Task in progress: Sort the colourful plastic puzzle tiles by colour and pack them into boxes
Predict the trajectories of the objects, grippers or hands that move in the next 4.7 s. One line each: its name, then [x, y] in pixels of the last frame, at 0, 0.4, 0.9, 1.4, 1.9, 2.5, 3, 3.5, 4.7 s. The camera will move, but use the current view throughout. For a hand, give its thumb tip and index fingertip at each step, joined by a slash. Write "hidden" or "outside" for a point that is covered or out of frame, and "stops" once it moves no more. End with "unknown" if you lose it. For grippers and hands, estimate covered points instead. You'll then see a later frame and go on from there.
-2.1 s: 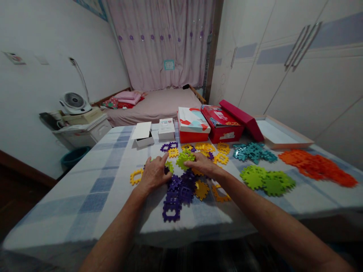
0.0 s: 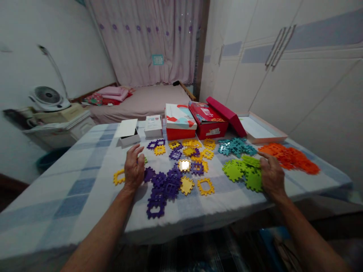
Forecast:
lime green puzzle tile: [145, 160] [145, 160] [145, 160] [145, 160] [145, 160] [137, 159] [223, 151] [243, 163] hidden
purple frame tile: hidden hidden [141, 163] [136, 159] [123, 155] [123, 156] [128, 157] [130, 157] hidden
yellow frame tile: [205, 187] [205, 187] [205, 187] [202, 184] hidden hidden [197, 184] stops
left hand: [141, 155]/[144, 149] [143, 161]/[138, 158] [146, 163]/[143, 155] [145, 156]/[143, 151] [128, 151]/[126, 149] [128, 151]/[126, 149] [137, 153]/[133, 151] [139, 155]/[135, 153] [168, 203]/[169, 173]
right hand: [262, 159]/[257, 154] [247, 161]/[245, 152] [201, 189]/[197, 176] [203, 179]/[198, 173] [153, 167]/[154, 157] [145, 159]/[145, 157] [226, 148]/[220, 146] [245, 159]/[239, 156] [201, 161]/[199, 159]

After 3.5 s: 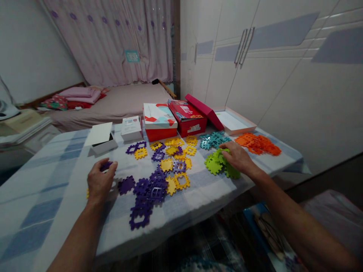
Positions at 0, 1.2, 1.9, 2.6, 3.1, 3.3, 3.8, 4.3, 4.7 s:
left hand: [116, 162]/[111, 160] [153, 208]/[152, 176] [135, 156]/[135, 150] [137, 149]/[132, 141] [141, 157]/[140, 152] [145, 155]/[145, 149] [145, 151]/[142, 144] [156, 150]/[155, 147] [164, 153]/[166, 147]
right hand: [223, 151]/[219, 149] [184, 158]/[182, 157] [174, 153]/[175, 147] [167, 152]/[170, 147] [157, 149]/[157, 143] [154, 150]/[153, 143] [166, 143]/[169, 133] [173, 154]/[170, 148] [175, 154]/[172, 151]

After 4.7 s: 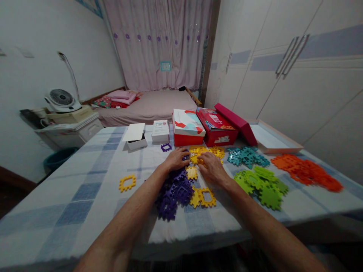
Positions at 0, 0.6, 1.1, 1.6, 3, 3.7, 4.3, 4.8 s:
yellow frame tile: [128, 183] [128, 183] [128, 183] [128, 183] [132, 181] [191, 156] hidden hidden
purple frame tile: [166, 147] [166, 147] [166, 147] [166, 147] [166, 147] [166, 147] [172, 154] [176, 157]
left hand: [189, 161]/[191, 154] [183, 156]/[185, 151] [180, 160]/[178, 159] [180, 201]/[186, 182] [135, 184]/[134, 178] [195, 157]/[191, 150] [171, 152]/[172, 151] [181, 159]/[181, 155]
right hand: [200, 164]/[197, 159] [195, 164]/[195, 165] [205, 202]/[201, 185] [203, 195]/[195, 188] [177, 159]/[178, 152] [199, 194]/[193, 188] [205, 192]/[199, 188] [204, 191]/[199, 189]

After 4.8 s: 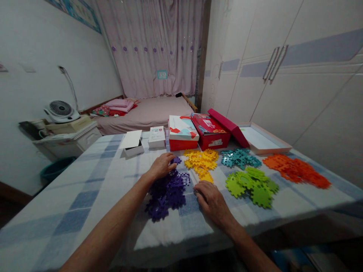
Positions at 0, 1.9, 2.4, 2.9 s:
purple frame tile: [170, 162] [165, 174] stops

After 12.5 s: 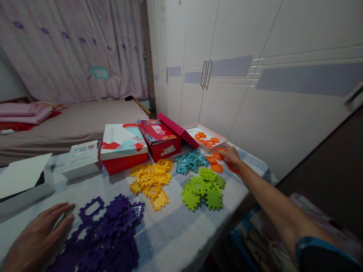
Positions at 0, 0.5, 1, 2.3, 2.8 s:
handful of orange tiles: [217, 156] [218, 154] [217, 154] [220, 150] [211, 141]
right hand: [219, 153]/[222, 148] [218, 157]/[218, 153] [211, 159]/[210, 152] [219, 151]/[219, 144] [212, 152]/[211, 148]

